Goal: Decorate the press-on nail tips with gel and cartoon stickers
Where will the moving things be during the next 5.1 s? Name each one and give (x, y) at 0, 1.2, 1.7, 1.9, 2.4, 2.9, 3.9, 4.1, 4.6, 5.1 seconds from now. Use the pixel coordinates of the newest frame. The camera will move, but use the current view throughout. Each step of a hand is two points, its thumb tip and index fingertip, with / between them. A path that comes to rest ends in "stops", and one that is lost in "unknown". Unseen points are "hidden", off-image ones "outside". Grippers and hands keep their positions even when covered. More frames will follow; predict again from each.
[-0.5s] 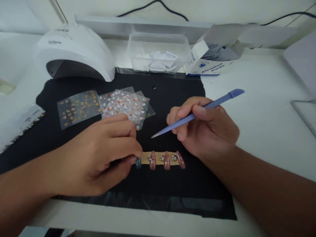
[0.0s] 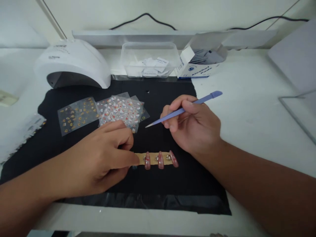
purple tweezers: (184, 110) (194, 105) (176, 104) (175, 103) (189, 113) (196, 125) hidden (191, 136) hidden hidden
cartoon cat sticker sheet: (118, 113) (118, 113) (132, 116) (133, 116) hidden hidden hidden hidden hidden hidden
left hand: (128, 157)/(142, 167) (129, 122)/(123, 99) (129, 125)/(126, 100) (131, 128)/(130, 102) (129, 115)/(128, 87) (134, 138)/(134, 103) (116, 134)/(123, 113) (115, 128)/(117, 121) (122, 143)/(132, 116) (124, 142)/(128, 120)
right hand: (178, 96)/(173, 110) (196, 92)/(189, 107) (174, 92)/(163, 103) (172, 93)/(162, 104) (185, 104)/(165, 119) (198, 120)/(169, 141) unknown

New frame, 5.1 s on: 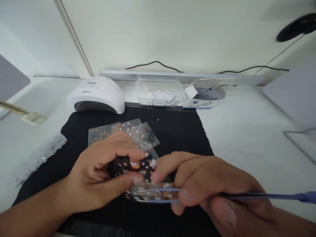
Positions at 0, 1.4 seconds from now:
purple tweezers: (217, 196) (209, 181)
cartoon cat sticker sheet: (141, 176) (145, 189)
left hand: (141, 177)/(149, 160) (141, 177)/(153, 177)

